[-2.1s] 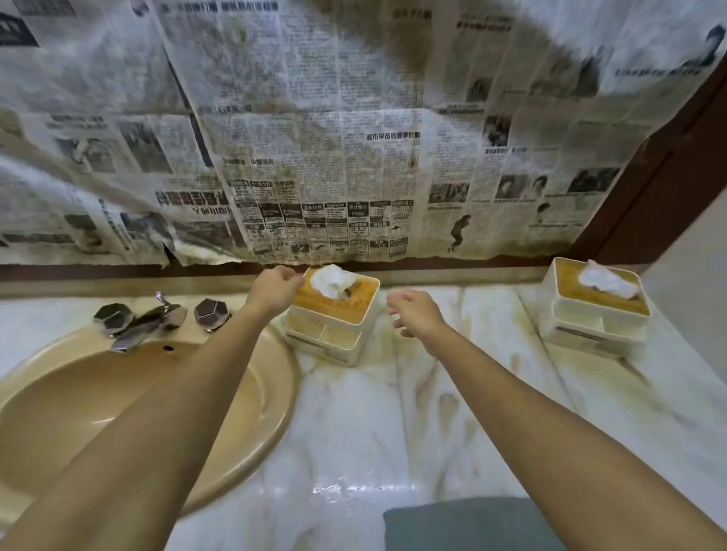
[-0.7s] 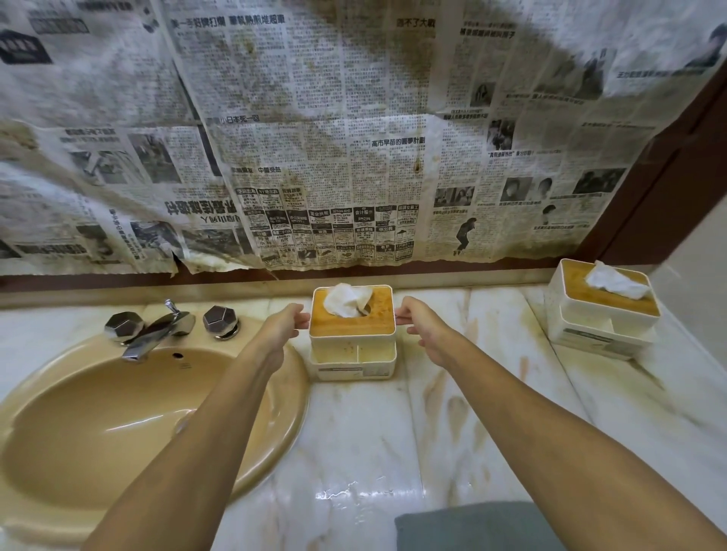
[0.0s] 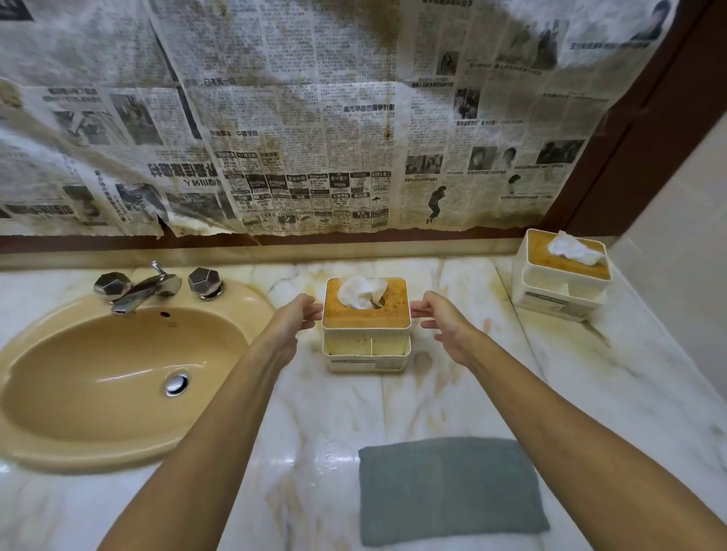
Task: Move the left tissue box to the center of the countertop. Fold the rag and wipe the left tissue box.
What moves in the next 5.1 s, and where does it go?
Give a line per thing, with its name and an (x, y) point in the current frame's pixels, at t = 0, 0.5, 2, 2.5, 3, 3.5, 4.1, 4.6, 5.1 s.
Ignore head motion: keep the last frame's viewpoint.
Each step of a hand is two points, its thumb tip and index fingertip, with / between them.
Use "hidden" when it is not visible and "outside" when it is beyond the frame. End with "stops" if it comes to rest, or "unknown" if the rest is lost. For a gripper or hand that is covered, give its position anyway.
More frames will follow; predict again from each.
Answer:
white tissue box with wooden lid: (367, 322) (368, 324) (368, 324) (368, 324) (368, 324) (368, 324) (376, 324) (374, 324) (397, 338)
gray-green rag: (449, 490) (449, 490) (412, 440) (437, 438) (450, 439) (448, 448) (454, 392) (460, 374) (454, 381)
left hand: (310, 302)/(324, 311) (311, 314)/(314, 316) (362, 431)/(352, 434) (424, 416)/(425, 417) (436, 457)/(433, 428) (430, 414)/(432, 406) (387, 326)/(379, 302) (371, 328)/(380, 305) (369, 337)/(399, 323)
right hand: (422, 305)/(406, 312) (437, 316)/(425, 304) (496, 419)/(485, 399) (480, 408)/(463, 430) (505, 441)/(496, 432) (469, 447)/(464, 403) (478, 381)/(480, 377) (494, 358)/(484, 363) (494, 363)/(480, 368)

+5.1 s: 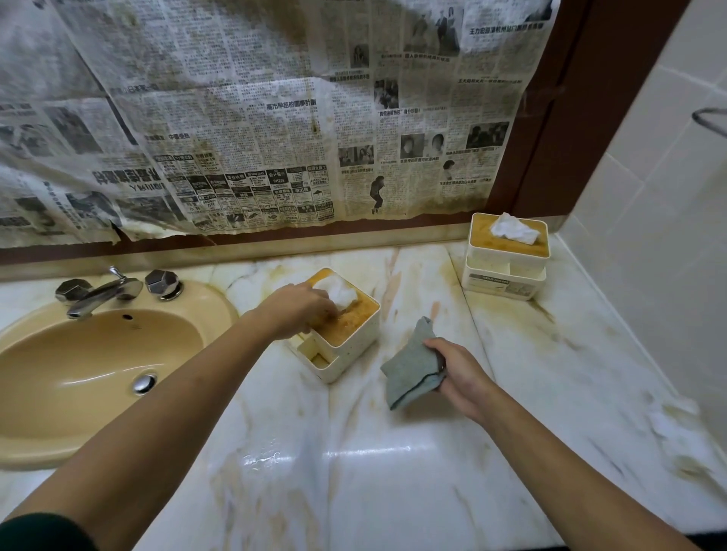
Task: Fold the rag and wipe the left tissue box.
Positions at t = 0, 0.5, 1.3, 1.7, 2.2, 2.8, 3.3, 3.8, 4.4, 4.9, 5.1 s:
gray-green rag: (412, 366) (390, 364) (340, 363) (365, 344) (369, 337) (367, 343) (368, 342) (377, 334) (399, 354) stops
left hand: (309, 324)/(339, 310) (333, 323)/(344, 311) (329, 335)/(344, 310) (330, 338)/(342, 311) (331, 339)/(342, 311) (331, 340)/(342, 312) (332, 339)/(342, 312) (332, 339)/(343, 311) (357, 340)/(342, 318) (302, 346)/(334, 335) (326, 367)/(334, 335)
right hand: (424, 341)/(412, 347) (399, 341)/(385, 346) (353, 345)/(352, 347) (370, 331)/(359, 341) (373, 320)/(378, 317) (372, 321)/(374, 328) (375, 319)/(377, 325) (380, 316)/(382, 318) (408, 334)/(403, 336) stops

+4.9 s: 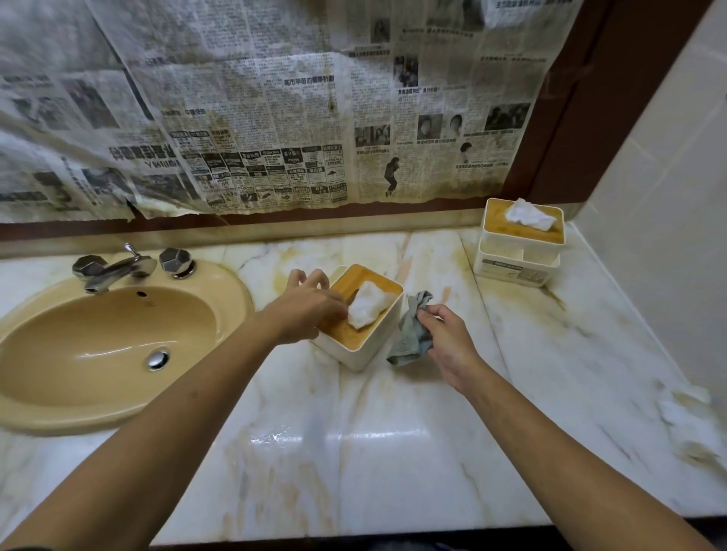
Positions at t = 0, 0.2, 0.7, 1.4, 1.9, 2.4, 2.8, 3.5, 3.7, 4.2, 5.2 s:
gray-green rag: (411, 332) (410, 337) (407, 346) (385, 347) (382, 338) (376, 341) (364, 358) (385, 334) (393, 319) (418, 341) (411, 349)
left hand: (315, 325)/(347, 315) (339, 345)/(347, 315) (359, 293)/(349, 300) (369, 310)/(369, 307) (357, 314)/(360, 313) (356, 317)/(363, 310) (358, 317)/(363, 302) (358, 319)/(361, 305) (357, 318)/(360, 305) (379, 307)/(360, 310) (366, 346)/(361, 314)
right hand: (419, 312)/(414, 316) (419, 317)/(414, 321) (415, 327)/(410, 331) (396, 326)/(393, 325) (390, 318)/(392, 315) (384, 322)/(387, 316) (367, 340)/(372, 329) (394, 313)/(398, 309) (403, 299)/(402, 300) (431, 325)/(427, 318) (422, 332)/(419, 327)

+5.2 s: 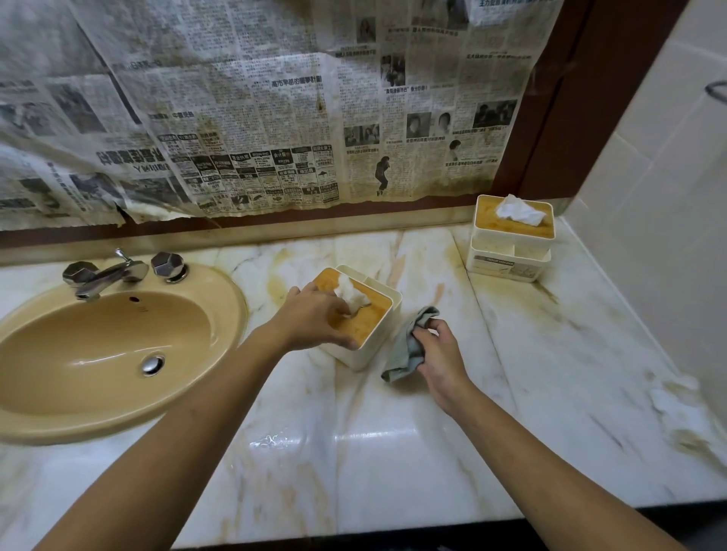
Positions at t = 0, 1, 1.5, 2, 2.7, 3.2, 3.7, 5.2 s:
gray-green rag: (406, 347) (362, 378) (382, 350) (392, 322) (407, 342) (417, 330) (415, 334) (386, 331)
left hand: (360, 345)/(354, 314) (359, 352)/(357, 318) (358, 352)/(353, 323) (358, 350)/(354, 325) (357, 348)/(352, 320) (342, 287)/(325, 280) (309, 286)/(305, 287) (357, 316)/(348, 299)
right hand: (416, 329)/(413, 324) (364, 349)/(364, 350) (386, 329)/(382, 332) (396, 303)/(396, 307) (425, 320)/(419, 324) (435, 309)/(429, 311) (431, 312)/(424, 314) (393, 311)/(391, 313)

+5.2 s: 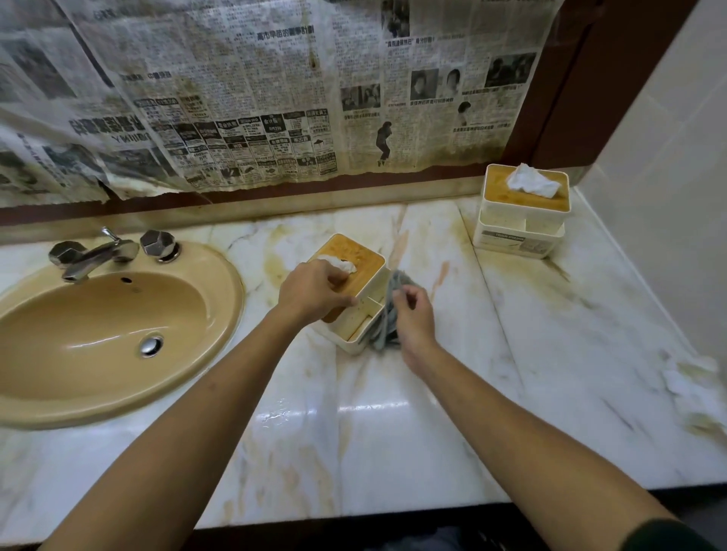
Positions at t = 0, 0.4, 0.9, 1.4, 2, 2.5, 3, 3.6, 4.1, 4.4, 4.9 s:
white tissue box with wooden lid: (350, 292) (351, 292) (350, 291) (349, 292) (358, 289) (355, 314) stops
gray-green rag: (389, 312) (371, 342) (368, 346) (415, 293) (430, 283) (401, 251) (375, 255) (378, 236) (373, 256) (381, 262) (372, 272)
left hand: (358, 297)/(348, 279) (360, 297)/(349, 279) (359, 298)/(350, 283) (356, 297)/(353, 276) (353, 293)/(359, 268) (369, 237)/(378, 248) (352, 236)/(356, 219) (352, 222)/(353, 197) (342, 249)/(349, 227) (327, 246)/(334, 251) (345, 270)/(345, 232)
right hand: (396, 292)/(394, 293) (376, 321)/(374, 326) (371, 330)/(371, 335) (427, 271)/(424, 274) (456, 258)/(431, 256) (437, 205)/(390, 212) (401, 246)/(395, 217) (399, 233)/(390, 209) (402, 257)/(391, 235) (423, 245)/(414, 238) (387, 271)/(383, 251)

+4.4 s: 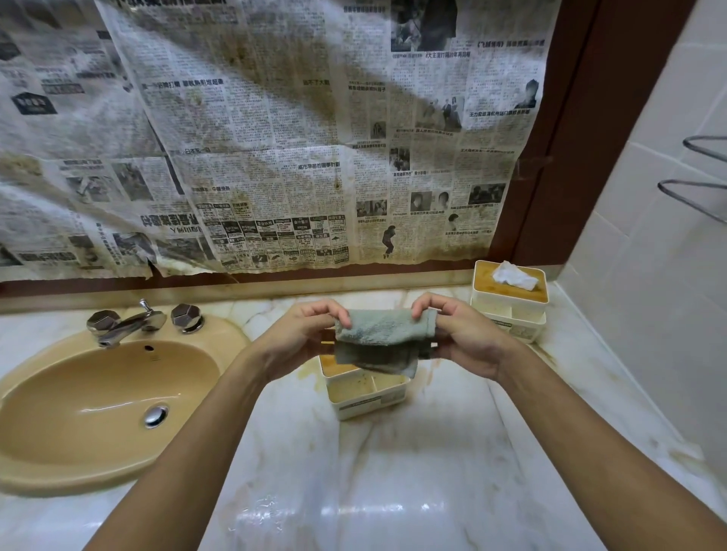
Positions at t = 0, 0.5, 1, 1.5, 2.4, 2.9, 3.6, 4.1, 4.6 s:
white tissue box with wooden lid: (363, 382) (363, 382) (363, 382) (363, 382) (348, 349) (347, 351) (346, 351) (350, 355) (354, 359)
gray-green rag: (385, 337) (377, 346) (371, 344) (364, 372) (341, 387) (345, 386) (347, 378) (370, 357) (390, 372)
left hand: (342, 323)/(348, 326) (355, 343)/(357, 312) (350, 355)/(348, 334) (315, 352)/(317, 345) (322, 357)/(313, 332) (322, 356)/(312, 331) (322, 357)/(313, 332) (322, 356)/(314, 332) (320, 356)/(317, 338)
right hand: (420, 325)/(412, 319) (390, 346)/(387, 329) (386, 342)/(386, 319) (376, 371)/(363, 359) (353, 379)/(349, 378) (359, 380)/(356, 379) (365, 367)/(365, 365) (390, 338)/(390, 335) (393, 370)/(389, 361)

